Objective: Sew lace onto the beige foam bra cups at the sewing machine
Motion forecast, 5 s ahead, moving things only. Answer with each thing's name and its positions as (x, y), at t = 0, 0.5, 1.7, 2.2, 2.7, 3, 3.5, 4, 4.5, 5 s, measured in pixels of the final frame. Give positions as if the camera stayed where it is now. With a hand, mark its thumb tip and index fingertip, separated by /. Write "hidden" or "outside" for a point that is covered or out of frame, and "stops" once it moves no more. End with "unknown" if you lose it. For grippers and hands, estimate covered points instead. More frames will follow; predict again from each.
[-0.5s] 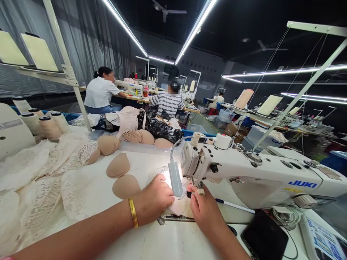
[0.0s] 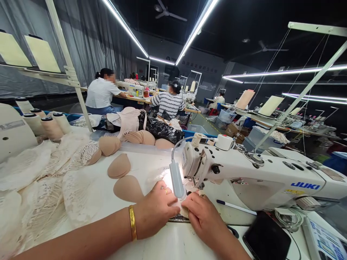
beige foam bra cup: (128, 188) (128, 188) (128, 188) (130, 190) (143, 215) (160, 236) (155, 200) (167, 202) (169, 207) (171, 205)
sheer cream lace piece: (179, 205) (175, 205) outside outside outside outside (153, 215) (164, 213) (167, 213) (168, 213)
left hand: (165, 208)/(169, 212) (168, 200)/(169, 205) (87, 246)/(95, 243) (116, 213)/(122, 206) (139, 210)/(133, 221) (154, 248)/(159, 235) (135, 206)/(139, 208) (154, 208)/(157, 218) (162, 205)/(160, 216) (167, 205)/(164, 214)
right hand: (194, 207)/(184, 210) (192, 205)/(181, 204) (135, 259)/(143, 215) (160, 234)/(160, 245) (172, 207)/(169, 212) (172, 232)/(171, 216) (178, 224)/(175, 207) (179, 209)/(173, 217) (182, 211)/(175, 218) (183, 212)/(175, 219)

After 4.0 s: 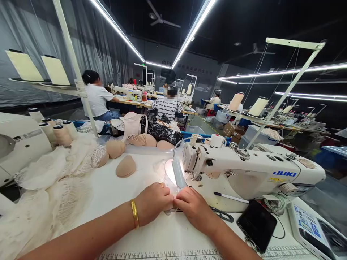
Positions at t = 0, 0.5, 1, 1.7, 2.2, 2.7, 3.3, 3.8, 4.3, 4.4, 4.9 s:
beige foam bra cup: (170, 198) (173, 202) (174, 200) (173, 194) (172, 188) (171, 185) (162, 212) (167, 221) (172, 230) (170, 228) (168, 219)
sheer cream lace piece: (169, 204) (171, 205) (172, 204) (170, 202) (169, 198) (166, 192) (151, 210) (161, 232) (173, 224) (161, 239) (159, 230)
left hand: (160, 201)/(163, 209) (167, 198)/(165, 207) (171, 198)/(169, 206) (174, 190)/(174, 193) (176, 189)/(175, 191) (170, 181)/(170, 183) (158, 215)/(163, 216) (163, 226)/(170, 214) (172, 248)/(179, 238) (168, 246)/(178, 233) (154, 208)/(159, 202)
right hand: (181, 200)/(177, 208) (184, 202)/(179, 208) (185, 203)/(179, 209) (186, 199)/(178, 198) (188, 198)/(180, 198) (186, 195)/(179, 197) (167, 220)/(169, 202) (178, 216)/(178, 197) (188, 212)/(184, 196) (188, 211)/(181, 199) (174, 224)/(180, 197)

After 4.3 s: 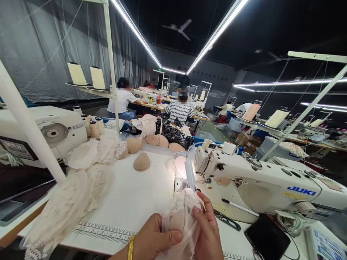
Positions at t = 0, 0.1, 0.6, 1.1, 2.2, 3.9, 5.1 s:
beige foam bra cup: (180, 222) (178, 220) (176, 212) (177, 212) (190, 210) (185, 189) (183, 187)
sheer cream lace piece: (183, 213) (173, 223) (171, 216) (172, 217) (194, 232) (187, 205) (186, 198)
left hand: (184, 228)/(189, 225) (182, 225)/(188, 220) (170, 195)/(172, 193) unknown
right hand: (197, 206)/(193, 193) (198, 205)/(191, 195) (184, 213)/(189, 194) (185, 212)/(191, 194) (193, 205)/(190, 207) (199, 194)/(191, 197) (198, 195)/(193, 187)

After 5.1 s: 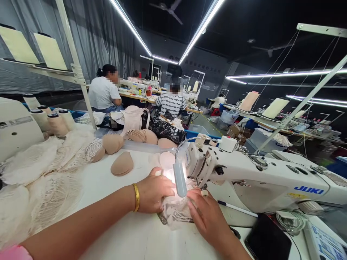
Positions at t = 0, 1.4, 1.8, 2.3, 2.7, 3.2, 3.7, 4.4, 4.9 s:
beige foam bra cup: (172, 195) (179, 199) (180, 200) (181, 202) (181, 202) (180, 201) (177, 198) (171, 181) (172, 183)
sheer cream lace piece: (176, 209) (174, 196) (173, 193) (173, 191) (173, 191) (173, 192) (171, 185) (169, 179) (163, 183)
lace-covered pale pink bra cup: (167, 160) (167, 160) (167, 160) (167, 160) (167, 160) (167, 160) (167, 160) (165, 161) (171, 170)
left hand: (162, 204)/(167, 201) (165, 194)/(171, 201) (166, 195)/(167, 200) (166, 195)/(167, 200) (164, 197)/(166, 201) (167, 198)/(166, 200) (172, 210)/(166, 213) (165, 176)/(169, 178) (171, 196)/(169, 202)

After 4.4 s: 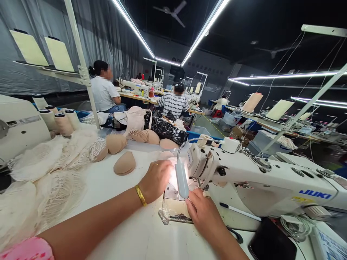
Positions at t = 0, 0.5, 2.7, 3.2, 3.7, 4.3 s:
sheer cream lace piece: hidden hidden (16, 200) (130, 247) outside (159, 232)
black scissors: (235, 235) (235, 235) (235, 235) (196, 234) (161, 236) (228, 233)
lace-covered pale pink bra cup: (167, 160) (169, 170) hidden hidden hidden hidden
left hand: (166, 176)/(170, 178) (172, 196)/(171, 202) (14, 171)/(14, 190) (147, 224)/(149, 209) (137, 245)/(155, 205) (150, 229)/(150, 233)

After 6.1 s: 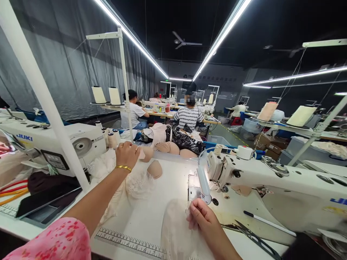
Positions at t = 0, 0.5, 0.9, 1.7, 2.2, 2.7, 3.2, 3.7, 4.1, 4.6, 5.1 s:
beige foam bra cup: (138, 153) (168, 178) (179, 211) (184, 195) (197, 196) (202, 196) (203, 198) (202, 197) (203, 195) (200, 190) (196, 197)
sheer cream lace piece: (178, 230) (178, 231) (179, 241) (182, 204) (193, 208) (198, 209) (199, 210) (196, 209) (197, 206) (194, 201) (188, 191)
left hand: (140, 147)/(139, 150) (162, 175)/(158, 177) (170, 205)/(165, 207) (173, 203)/(172, 205) (192, 204)/(188, 207) (193, 202)/(193, 209) (196, 205)/(199, 210) (199, 200)/(200, 203) (199, 199)/(199, 200) (198, 195)/(194, 197) (193, 219)/(199, 211)
right hand: (190, 202)/(191, 214) (192, 199)/(193, 209) (191, 203)/(193, 210) (202, 204)/(196, 209) (209, 206)/(200, 205) (214, 211)/(207, 217) (214, 212)/(207, 215) (214, 207)/(205, 206) (214, 205)/(205, 204) (214, 205)/(206, 205) (200, 201)/(200, 192)

